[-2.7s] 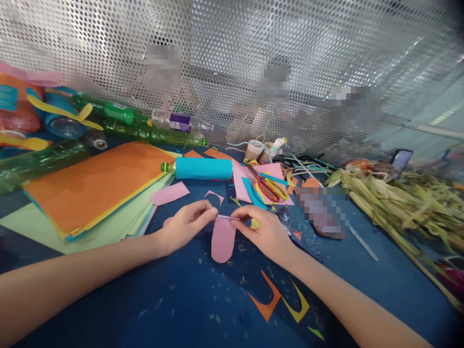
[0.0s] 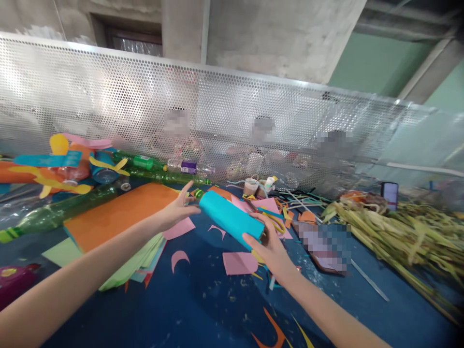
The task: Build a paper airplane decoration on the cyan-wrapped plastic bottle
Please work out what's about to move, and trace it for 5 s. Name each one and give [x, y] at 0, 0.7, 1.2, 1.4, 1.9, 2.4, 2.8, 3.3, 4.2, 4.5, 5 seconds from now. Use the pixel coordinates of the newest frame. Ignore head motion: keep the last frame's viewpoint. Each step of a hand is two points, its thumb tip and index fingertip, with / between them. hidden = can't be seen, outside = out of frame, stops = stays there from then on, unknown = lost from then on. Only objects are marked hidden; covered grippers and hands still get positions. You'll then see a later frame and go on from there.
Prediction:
cyan-wrapped plastic bottle: [229, 217] [195, 257] [197, 255] [202, 247] [207, 231] [207, 233] [206, 224] [207, 225] [207, 233] stops
dark blue hot glue gun: [299, 280] [299, 280] [304, 285] [306, 288] [312, 294] [302, 275] [281, 266] [253, 266] stops
left hand: [201, 208]/[199, 186] [208, 216]/[219, 245] [215, 249]/[220, 228] [210, 268]/[215, 222] [207, 243]/[210, 219] [200, 250]/[207, 216] [205, 239]/[208, 210] [207, 237]/[206, 211] [209, 243]/[207, 223] [209, 240]/[206, 226] [210, 247]/[213, 214]
right hand: [246, 233]/[252, 217] [236, 254]/[243, 227] [236, 255]/[232, 233] [238, 248]/[235, 227] [284, 264]/[302, 269] [303, 285]/[312, 279] [291, 278]/[282, 264] [242, 265]/[242, 263] [244, 266]/[247, 269] [243, 268]/[244, 270] [243, 265]/[243, 263]

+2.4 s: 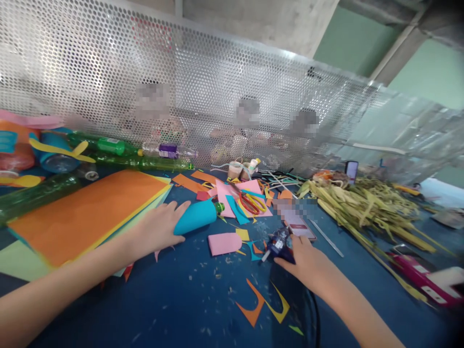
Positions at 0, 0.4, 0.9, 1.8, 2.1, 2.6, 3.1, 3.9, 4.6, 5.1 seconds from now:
dark blue hot glue gun: [280, 246] [262, 241] [236, 244] [235, 245] [234, 248] [235, 245] [231, 248] [233, 244] [233, 244] [237, 240]
left hand: [185, 236]/[190, 202] [189, 225]/[191, 195] [191, 223]/[189, 197] [193, 229]/[190, 209] stops
right hand: [281, 255]/[288, 249] [271, 252]/[263, 240] [226, 246]/[226, 244] [229, 247]/[231, 249] [227, 249]/[229, 251] [227, 246]/[228, 244] [224, 249]/[226, 252] [228, 245]/[228, 247] [227, 245]/[227, 246] [230, 241]/[232, 244]

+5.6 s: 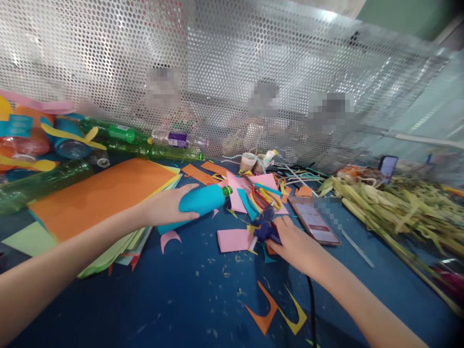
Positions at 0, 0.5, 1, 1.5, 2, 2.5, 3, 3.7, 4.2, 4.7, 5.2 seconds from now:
cyan-wrapped plastic bottle: [196, 204] [197, 204] [197, 203] [197, 203] [199, 205] [201, 205] [205, 206] [207, 203] [208, 202] [203, 201] [215, 196]
pink paper wing: [233, 240] [225, 243] [231, 243] [218, 247] [227, 226] [228, 227] [230, 225] [231, 223] [233, 224] [238, 204] [242, 163]
left hand: [199, 214]/[199, 183] [200, 216]/[201, 185] [199, 215]/[201, 184] [201, 216]/[202, 185] [202, 219]/[204, 185] [203, 220]/[206, 186] [204, 223]/[208, 193] [206, 219]/[205, 187] [205, 217]/[206, 185] [209, 211]/[202, 179] [198, 187]/[199, 177]
right hand: [270, 236]/[274, 230] [224, 235]/[212, 230] [226, 233]/[218, 235] [225, 231]/[226, 227] [229, 207]/[229, 208] [230, 205]/[228, 208] [229, 205]/[232, 210] [227, 207]/[232, 208] [226, 209]/[233, 207] [253, 186]/[238, 192] [216, 222]/[218, 197]

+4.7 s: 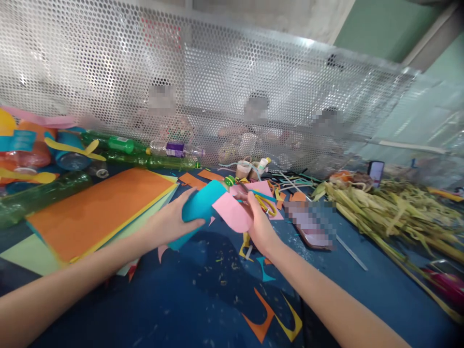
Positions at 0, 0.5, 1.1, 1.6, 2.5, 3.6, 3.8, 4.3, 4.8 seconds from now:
cyan-wrapped plastic bottle: [199, 209] [210, 205] [212, 206] [220, 202] [210, 218] [210, 218] [213, 214] stops
pink paper wing: [233, 212] [235, 172] [204, 172] [206, 175] [189, 196] [190, 195] [191, 193] [193, 200] [192, 203]
pink paper wing: hidden [157, 219] [157, 219] [157, 219] [164, 191] [145, 235] stops
dark blue hot glue gun: [267, 249] [267, 249] [267, 249] [267, 249] [267, 249] [237, 248] [222, 275] [219, 275] [218, 274]
left hand: [205, 219]/[198, 188] [194, 196]/[196, 186] [183, 201]/[188, 181] [179, 193]/[187, 187] [166, 180]/[167, 178] [171, 232]/[175, 218] [179, 227]/[171, 225] [182, 234]/[170, 228] [181, 230]/[170, 233]
right hand: [246, 194]/[233, 200] [211, 229]/[214, 205] [238, 203]/[233, 194] unknown

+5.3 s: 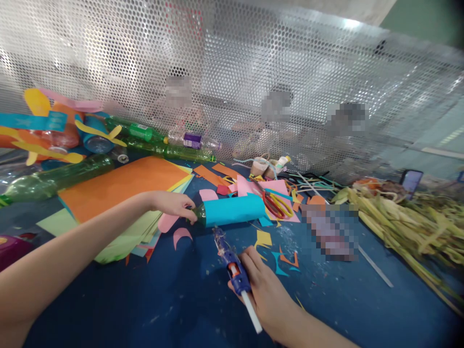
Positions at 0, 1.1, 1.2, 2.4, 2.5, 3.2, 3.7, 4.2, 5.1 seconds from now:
pink paper wing: [167, 222] [167, 222] [167, 222] [167, 222] [167, 222] [167, 222] [214, 235] [225, 232] [227, 254]
dark blue hot glue gun: [232, 264] [228, 264] [227, 264] [231, 263] [235, 261] [280, 242] [290, 257] stops
left hand: [197, 221]/[189, 224] [198, 220]/[189, 224] [197, 220]/[189, 224] [198, 221]/[186, 221] [198, 220]/[188, 223] [198, 211]/[192, 211] [222, 216]/[227, 211] [229, 208]/[222, 214] [211, 217]/[202, 217]
right hand: [235, 279]/[233, 275] [232, 281]/[229, 276] [232, 282]/[228, 275] [238, 279]/[232, 272] [240, 276]/[236, 268] [284, 253]/[291, 248] [253, 246]/[247, 233] [237, 221]/[238, 224] [226, 229]/[228, 238]

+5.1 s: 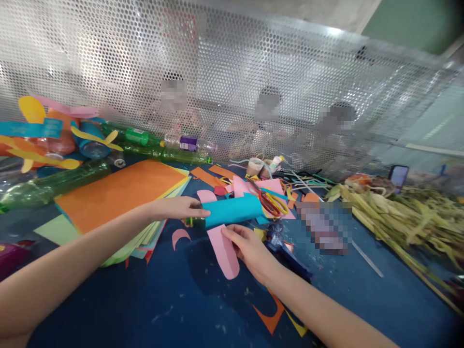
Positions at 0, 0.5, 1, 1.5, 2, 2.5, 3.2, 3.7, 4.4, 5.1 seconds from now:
cyan-wrapped plastic bottle: [230, 211] [230, 211] [230, 211] [230, 209] [231, 209] [226, 211] [219, 213] [225, 207] [226, 210] [215, 203]
pink paper wing: [207, 196] [207, 196] [208, 197] [207, 191] [207, 198] [207, 193] [207, 184] [210, 180] [210, 186] [204, 181]
pink paper wing: [224, 251] [222, 251] [221, 249] [221, 246] [219, 248] [208, 246] [192, 243] [197, 235] [200, 239] [186, 226]
left hand: [209, 217]/[200, 218] [208, 218]/[203, 217] [208, 218]/[204, 217] [207, 227]/[209, 206] [214, 228]/[216, 201] unknown
right hand: [222, 227]/[226, 237] [222, 228]/[225, 237] [220, 226]/[224, 236] [220, 224]/[223, 233] [221, 223]/[222, 233] [240, 216]/[242, 209] [237, 226]/[234, 204] [244, 219]/[246, 190] [244, 223]/[243, 199] [269, 209]/[278, 214]

